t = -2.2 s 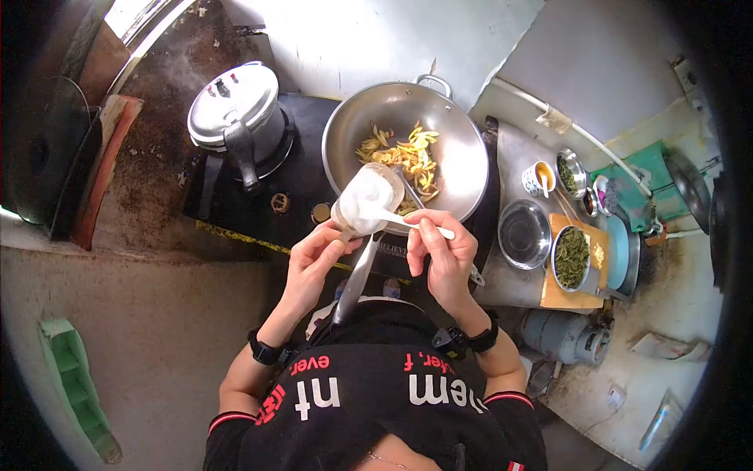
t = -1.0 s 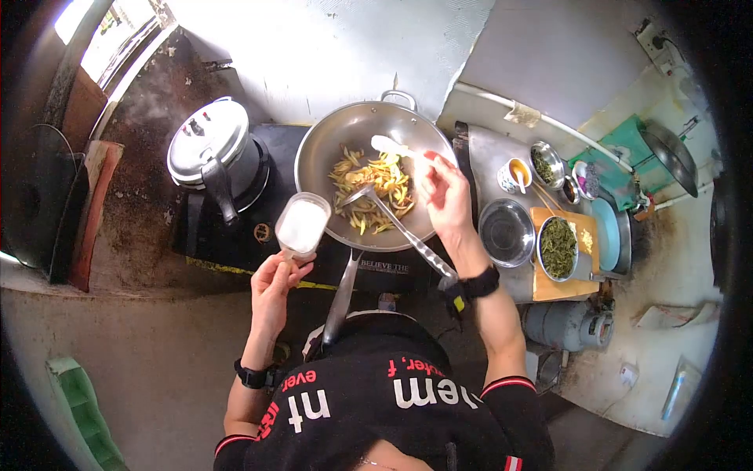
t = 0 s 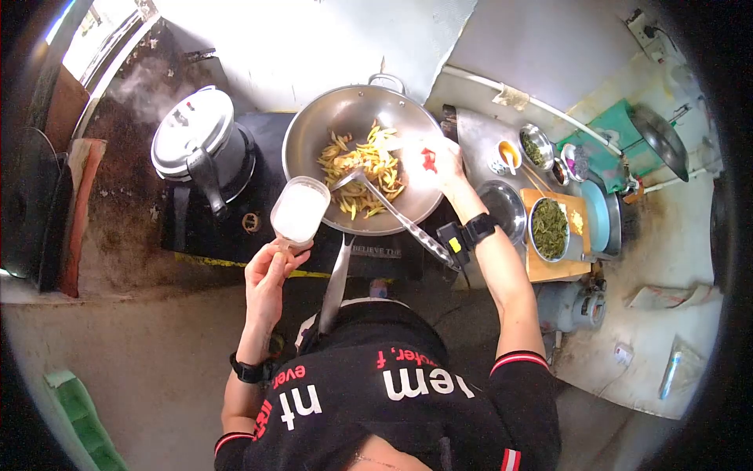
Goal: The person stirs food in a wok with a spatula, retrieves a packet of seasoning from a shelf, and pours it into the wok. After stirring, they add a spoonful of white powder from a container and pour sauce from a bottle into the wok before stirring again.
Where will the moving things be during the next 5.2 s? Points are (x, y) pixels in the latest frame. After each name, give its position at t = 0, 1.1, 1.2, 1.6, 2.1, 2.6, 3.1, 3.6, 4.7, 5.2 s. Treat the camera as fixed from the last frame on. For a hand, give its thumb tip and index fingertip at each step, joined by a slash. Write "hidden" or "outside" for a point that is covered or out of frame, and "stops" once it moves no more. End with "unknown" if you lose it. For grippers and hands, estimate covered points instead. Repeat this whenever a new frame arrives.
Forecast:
clear plastic salt container: (300, 210) (329, 218) (331, 220) (335, 223) (334, 220) (295, 216) (305, 220) (318, 211) (142, 418) (111, 469)
small white plastic spoon: (398, 142) (388, 203) (383, 202) (375, 203) (374, 202) (424, 141) (389, 163) (402, 155) (168, 383) (104, 437)
metal spatula: (397, 214) (397, 214) (397, 214) (397, 214) (397, 214) (397, 214) (397, 214) (397, 214) (415, 198) (391, 188)
stir-fried vegetable strips: (362, 170) (362, 170) (362, 170) (362, 170) (362, 170) (362, 170) (362, 170) (362, 170) (362, 170) (360, 185)
left hand: (282, 252)/(293, 261) (305, 262)/(315, 260) (307, 264)/(316, 264) (312, 265)/(320, 271) (312, 261)/(320, 265) (277, 256)/(289, 262) (286, 262)/(296, 265) (299, 250)/(309, 250) (153, 448)/(162, 437) outside
right hand: (426, 140)/(420, 140) (394, 194)/(381, 204) (388, 198)/(375, 208) (378, 195)/(365, 204) (382, 192)/(368, 199) (458, 142)/(445, 143) (404, 164)/(395, 165) (431, 151)/(418, 152) (440, 226)/(423, 202) (432, 219)/(413, 196)

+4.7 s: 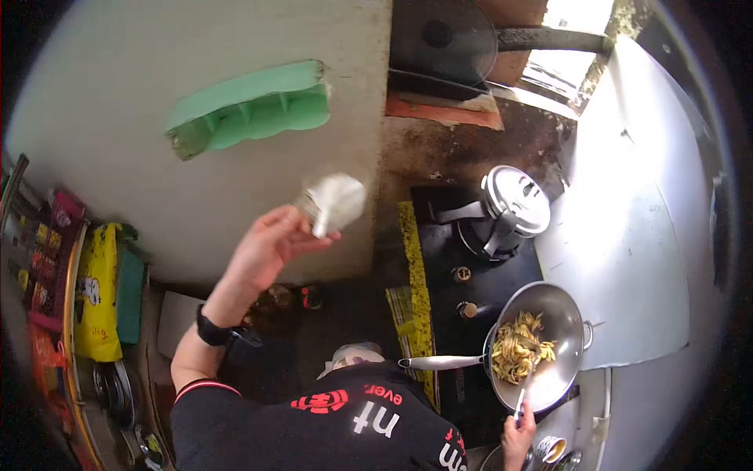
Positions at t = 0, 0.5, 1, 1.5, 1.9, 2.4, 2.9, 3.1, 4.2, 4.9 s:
clear plastic salt container: (333, 201) (245, 132) (259, 113) stops
small white plastic spoon: (324, 218) (243, 125) hidden hidden hidden (257, 126) hidden hidden hidden hidden
metal spatula: (522, 394) (523, 378) (545, 387) (545, 384) (531, 371) (530, 381) (554, 356) (546, 358) (543, 361) (559, 367)
stir-fried vegetable strips: (519, 347) (518, 351) (524, 345) (533, 345) (537, 344) (526, 339) (538, 338) (531, 340) (512, 348) (524, 336)
left hand: (292, 207)/(309, 221) (219, 148)/(232, 160) (241, 113)/(253, 116) (311, 223)/(322, 222) (461, 362)/(453, 372) (461, 365)/(448, 374) stops
right hand: (511, 419)/(524, 401) (512, 412)/(524, 392) (516, 429)/(529, 410) (520, 421)/(531, 401) (502, 409)/(512, 392) (516, 420)/(528, 405) (527, 388)/(539, 375) (520, 389)/(530, 378) (514, 383)/(523, 375) (528, 384)/(536, 380)

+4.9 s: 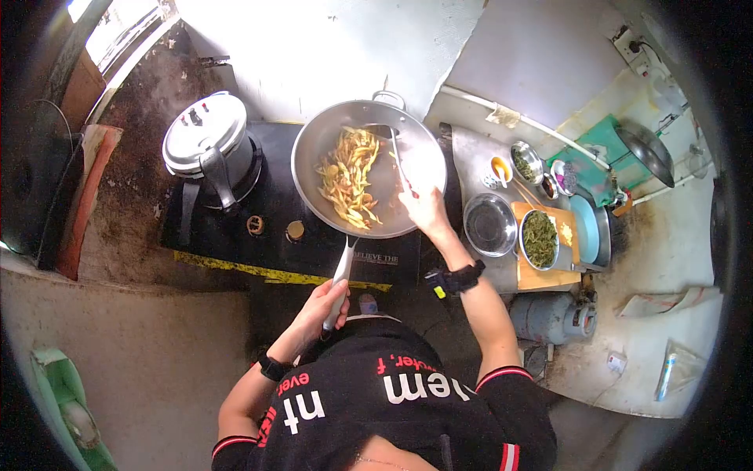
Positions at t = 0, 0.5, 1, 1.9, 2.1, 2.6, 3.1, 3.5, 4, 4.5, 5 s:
metal spatula: (399, 162) (394, 206) (375, 195) (404, 187) (434, 219) (369, 150) (434, 206) (386, 178) (397, 179) (410, 201) (390, 166)
stir-fried vegetable strips: (349, 174) (351, 179) (360, 177) (366, 179) (364, 178) (356, 160) (367, 181) (358, 182) (356, 173) (359, 186) (359, 189)
right hand: (403, 197)/(404, 184) (425, 240)/(414, 217) (406, 223)/(395, 203) (430, 221)/(422, 200) (471, 259)/(456, 234) (384, 189)/(381, 178) (463, 238)/(452, 214) (407, 210)/(400, 189) (421, 218)/(415, 197) (433, 237)/(426, 212) (402, 196)/(399, 187)

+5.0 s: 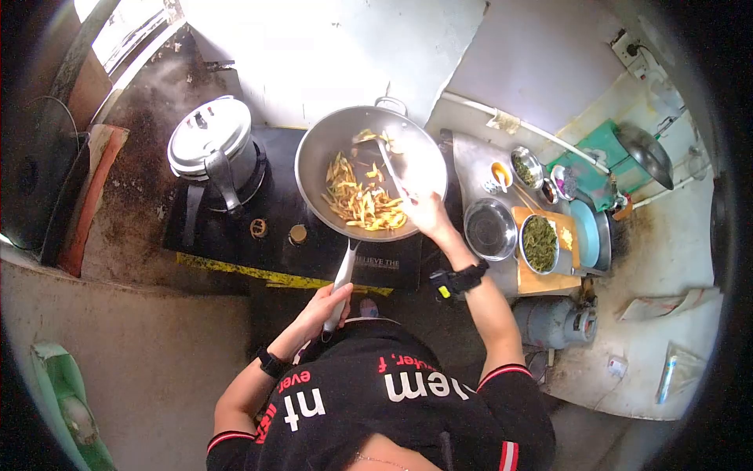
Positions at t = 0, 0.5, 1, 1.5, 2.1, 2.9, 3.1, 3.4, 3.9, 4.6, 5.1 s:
metal spatula: (392, 171) (443, 228) (376, 184) (388, 220) (434, 221) (403, 207) (406, 219) (398, 168) (437, 225) (420, 231) (387, 157)
stir-fried vegetable strips: (361, 193) (367, 193) (357, 179) (361, 175) (367, 176) (368, 182) (369, 183) (365, 183) (365, 186) (357, 184) (356, 177)
left hand: (350, 285)/(346, 301) (351, 285)/(347, 300) (350, 285)/(346, 300) (348, 283)/(347, 301) (300, 241)/(306, 226) (330, 275)/(329, 274) (350, 286)/(349, 300) stops
right hand: (404, 200)/(400, 191) (484, 262)/(465, 238) (398, 218)/(393, 199) (419, 254)/(407, 233) (472, 259)/(459, 234) (433, 244)/(422, 220) (436, 252)/(424, 230) (410, 206)/(408, 192) (467, 257)/(454, 236) (450, 267)/(438, 241) (396, 196)/(397, 180)

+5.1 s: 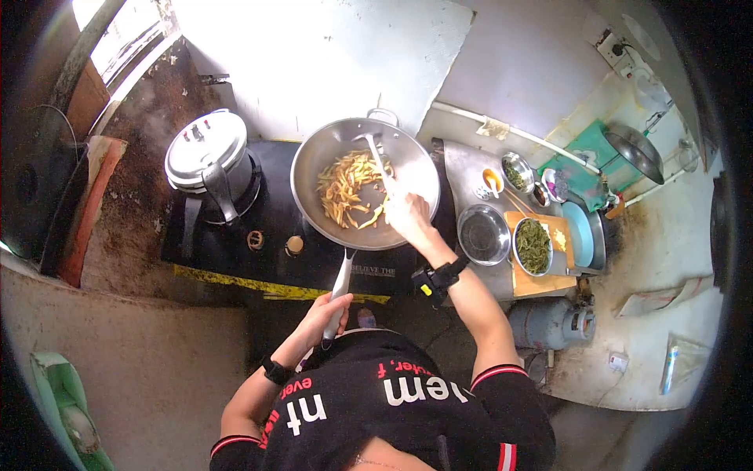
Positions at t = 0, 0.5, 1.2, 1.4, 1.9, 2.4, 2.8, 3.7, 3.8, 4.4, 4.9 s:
metal spatula: (380, 167) (414, 216) (407, 241) (383, 221) (404, 206) (420, 216) (423, 200) hidden hidden hidden hidden
left hand: (349, 296)/(345, 307) (350, 296)/(346, 307) (347, 295)/(348, 309) (340, 296)/(346, 312) (299, 312)/(305, 325) (328, 372)/(330, 367) (363, 407)/(364, 407) outside outside outside unknown
right hand: (391, 205)/(390, 189) (439, 249)/(431, 228) (438, 277)/(427, 251) (410, 263)/(402, 239) (421, 247)/(420, 222) (455, 249)/(441, 227) (453, 236)/(447, 205) unknown

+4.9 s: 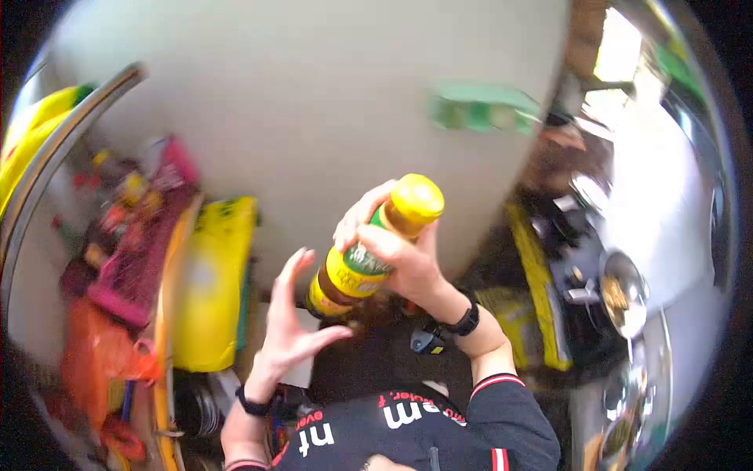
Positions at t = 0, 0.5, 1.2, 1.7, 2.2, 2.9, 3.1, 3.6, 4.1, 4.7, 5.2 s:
sauce bottle with yellow-green label: (365, 257) (581, 300) (605, 272) (617, 252) (630, 252) (627, 252) (628, 252) (627, 252) (628, 258) stops
yellow bottle cap: (416, 197) (614, 278) (655, 301) (656, 349) (653, 369) stops
left hand: (354, 333)/(313, 263) (547, 319)/(559, 285) (599, 257)/(597, 277) (614, 250)/(609, 254) (629, 253)/(623, 254) (626, 252)/(617, 252) (626, 253)/(620, 253) (624, 253)/(617, 254) (626, 259)/(618, 259) stops
right hand: (367, 229)/(371, 216) (615, 283)/(610, 297) (656, 295)/(653, 293) (666, 343)/(656, 344) (659, 365)/(656, 361) stops

